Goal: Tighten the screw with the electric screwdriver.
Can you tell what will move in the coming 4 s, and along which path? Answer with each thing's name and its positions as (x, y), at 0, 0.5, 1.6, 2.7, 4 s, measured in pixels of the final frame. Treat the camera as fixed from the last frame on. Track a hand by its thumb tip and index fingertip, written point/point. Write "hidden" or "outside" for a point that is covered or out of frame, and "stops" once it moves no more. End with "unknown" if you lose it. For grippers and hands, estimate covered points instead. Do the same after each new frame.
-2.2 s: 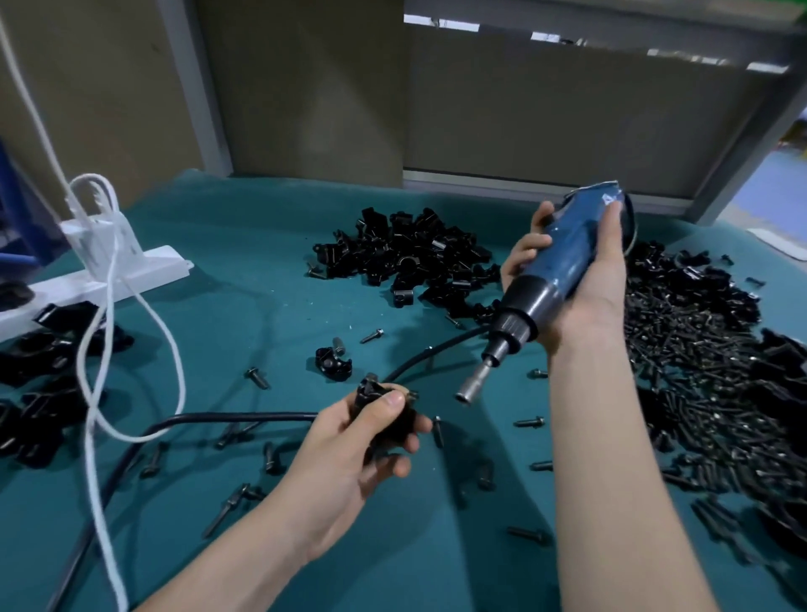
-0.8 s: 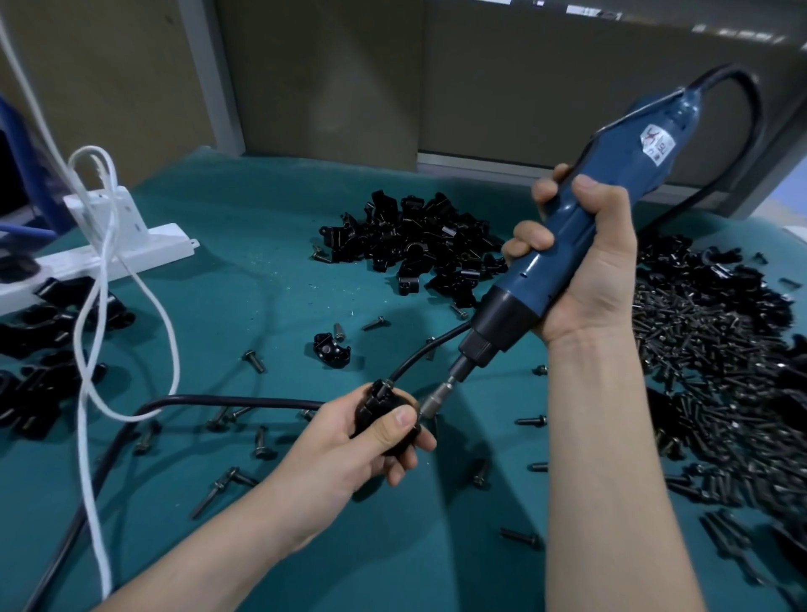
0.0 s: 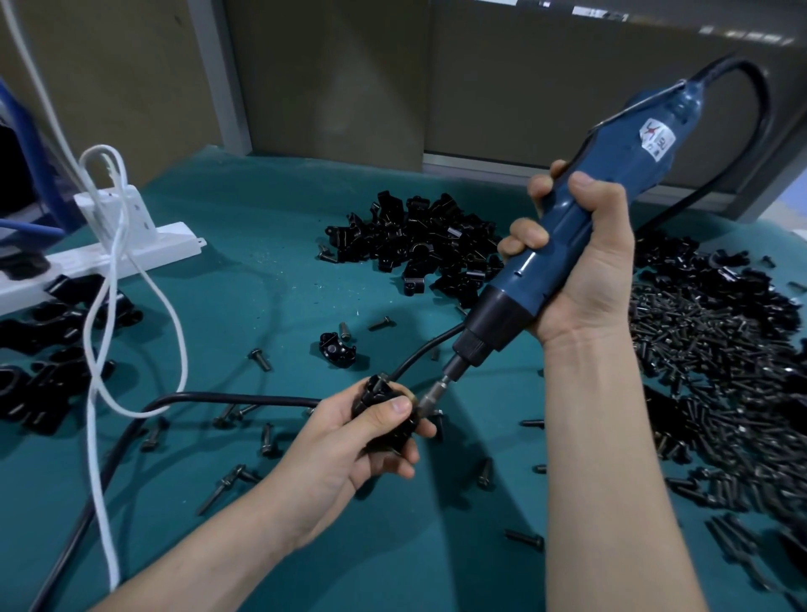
blue electric screwdriver: (565, 235) (557, 230) (566, 276) (581, 220) (565, 226)
right hand: (558, 180)/(553, 175) (548, 176)/(543, 170) (596, 201)/(566, 183) (590, 153)/(579, 146) (562, 164)/(557, 159)

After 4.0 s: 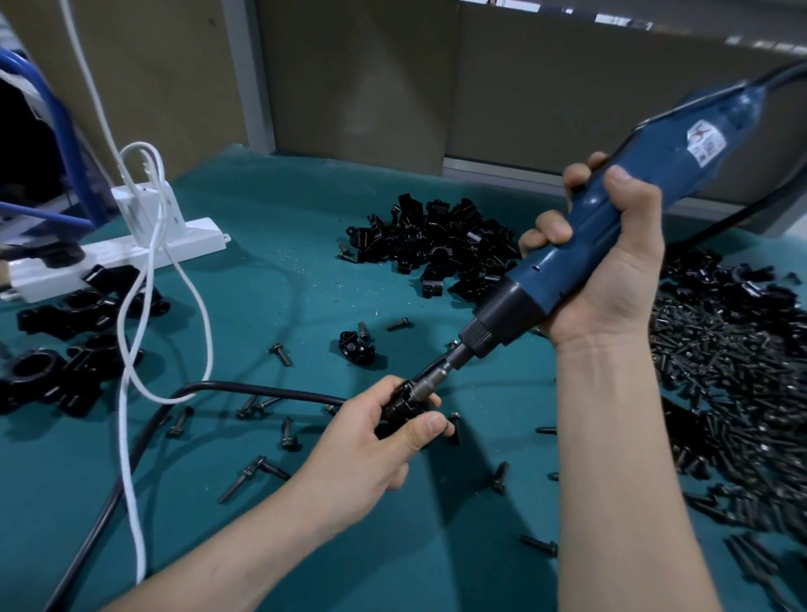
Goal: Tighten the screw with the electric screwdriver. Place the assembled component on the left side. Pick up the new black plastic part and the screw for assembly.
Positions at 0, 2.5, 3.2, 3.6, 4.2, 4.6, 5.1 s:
blue electric screwdriver: (593, 235) (546, 340) (529, 345) (515, 337) (497, 327) (515, 331) (530, 337)
black plastic clamp assembly: (402, 409) (53, 265) hidden hidden hidden hidden hidden
black plastic clamp body: hidden hidden (476, 239) (513, 219) (579, 182) (453, 373) (451, 426)
small black plastic clamp cap: hidden hidden hidden (619, 246) (606, 176) (592, 219) (567, 291)
left hand: (440, 417)/(433, 410) (86, 284)/(71, 209) (491, 246)/(472, 248) (617, 265)/(625, 248) (601, 184)/(600, 191) (462, 376)/(484, 382) (489, 443)/(488, 421)
right hand: (592, 174)/(587, 168) (568, 299)/(557, 297) (547, 290)/(536, 294) unknown

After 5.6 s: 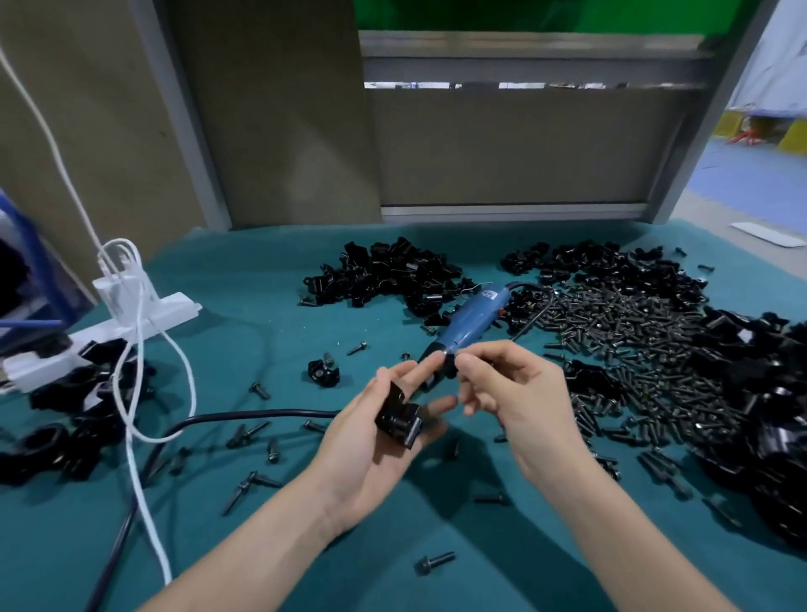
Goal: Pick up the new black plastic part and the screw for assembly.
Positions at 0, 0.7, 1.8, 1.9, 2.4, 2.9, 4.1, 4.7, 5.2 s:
black plastic clamp body: (400, 416) (398, 391) (447, 431) (443, 423) (449, 427) (441, 425) (439, 415) stops
small black plastic clamp cap: (450, 366) (421, 385) (465, 426) (460, 418) (466, 422) (458, 419) stops
dark metal screw: hidden hidden hidden hidden hidden hidden hidden (616, 319) (615, 363)
left hand: (385, 364)/(423, 363) (370, 371)/(403, 371) (458, 459)/(453, 416) (453, 454)/(444, 411) (446, 461)/(446, 416) (441, 464)/(448, 417) (435, 446)/(434, 406) stops
right hand: (456, 364)/(456, 360) (412, 412)/(411, 370) (453, 450)/(437, 413) (451, 447)/(443, 407) (457, 446)/(457, 412) (455, 440)/(446, 410) (586, 311)/(579, 321) (617, 322)/(618, 323) (627, 363)/(610, 364)

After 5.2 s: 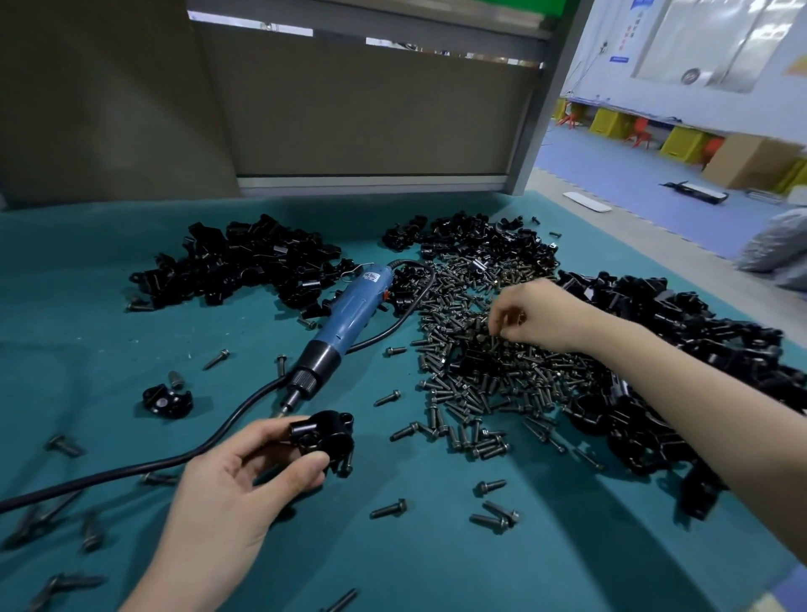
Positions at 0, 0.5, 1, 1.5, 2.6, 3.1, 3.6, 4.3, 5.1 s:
black plastic clamp body: (323, 435) (320, 439) (313, 444) (318, 440) (318, 438) (317, 437) (317, 436) (320, 441) (208, 456)
dark metal screw: (494, 334) (420, 368) (294, 426) (291, 432) (301, 432) (298, 429) (300, 428) (306, 432) (218, 439)
dark metal screw: hidden hidden hidden hidden hidden (349, 390) (336, 407) (346, 416) (264, 419)
left hand: (321, 476)/(321, 423) (325, 474)/(321, 426) (345, 470)/(322, 427) (324, 472)/(324, 423) (319, 469)/(318, 425) (321, 469)/(319, 426) (331, 464)/(315, 421) (323, 476)/(320, 428) (260, 450)/(277, 404)
right hand: (504, 333)/(490, 336) (433, 328)/(428, 303) (309, 420)/(302, 405) (306, 429)/(307, 422) (426, 400)/(421, 388) (345, 392)/(344, 377) (341, 410)/(336, 406) (343, 408)/(353, 414) (259, 417)/(245, 446)

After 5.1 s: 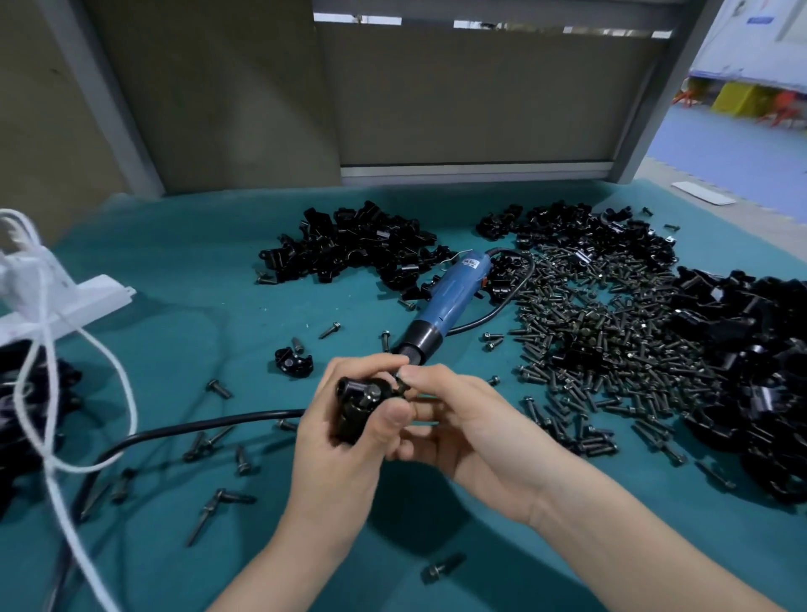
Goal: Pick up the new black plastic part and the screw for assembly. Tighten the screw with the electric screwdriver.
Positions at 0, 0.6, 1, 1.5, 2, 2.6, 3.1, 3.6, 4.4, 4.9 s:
blue electric screwdriver: (441, 307) (442, 306) (466, 274) (511, 231) (506, 219) (500, 214) (497, 213) (490, 211) (479, 219) (474, 220)
dark metal screw: (369, 392) (362, 382) (362, 382) (363, 376) (357, 375) (351, 375) (352, 376) hidden hidden hidden
dark metal screw: (398, 382) (389, 386) (384, 389) (384, 382) (379, 380) (370, 375) (370, 376) hidden hidden hidden
left hand: (412, 405)/(412, 370) (412, 383)/(389, 389) (418, 403)/(392, 390) (412, 398)/(394, 394) (402, 394)/(386, 398) (410, 383)/(376, 395) (414, 379)/(386, 394) (387, 385)/(388, 401) (394, 399)/(381, 408) (394, 399)/(383, 407)
right hand: (394, 379)/(382, 404) (424, 286)/(471, 283) (452, 227)/(460, 239) (543, 156)/(519, 172) (523, 144)/(506, 157) (514, 136)/(500, 151) (512, 136)/(495, 148) (514, 138)/(489, 139) (497, 140)/(475, 144) (500, 144)/(469, 143)

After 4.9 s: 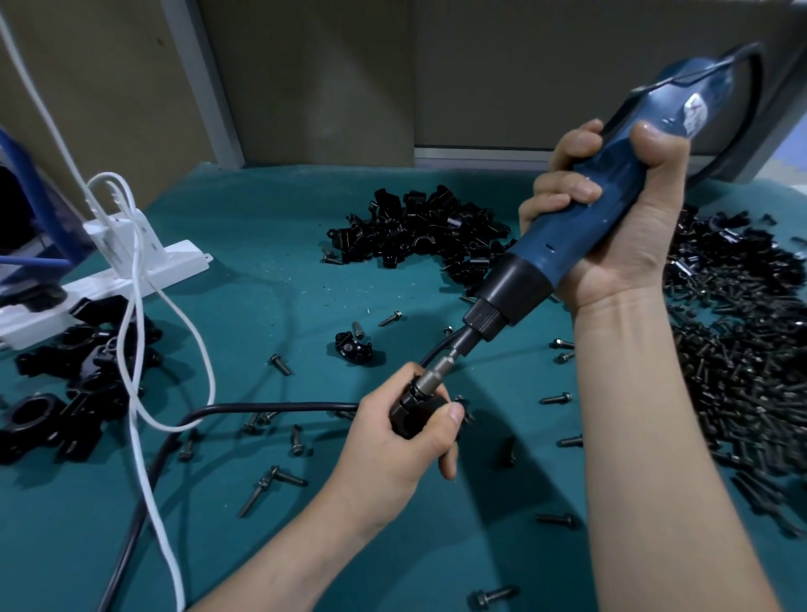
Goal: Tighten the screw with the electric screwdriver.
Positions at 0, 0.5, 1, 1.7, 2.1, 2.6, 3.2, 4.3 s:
blue electric screwdriver: (583, 221) (578, 219) (616, 217) (615, 210) (609, 211) (608, 214) (605, 213) (581, 214)
black plastic clamp body: (417, 409) (419, 411) (413, 425) (408, 418) (409, 419) (414, 424) (410, 419) (402, 418)
left hand: (460, 410)/(444, 413) (463, 416)/(443, 416) (441, 381)/(455, 408) (424, 373)/(428, 396) (434, 375)/(433, 395) (439, 367)/(437, 403) (422, 355)/(437, 407) (419, 366)/(423, 403)
right hand: (635, 131)/(586, 127) (622, 131)/(580, 129) (670, 122)/(618, 118) (658, 117)/(615, 115) (651, 120)/(614, 115) (651, 123)/(613, 118) (650, 117)/(609, 115) (621, 120)/(582, 121)

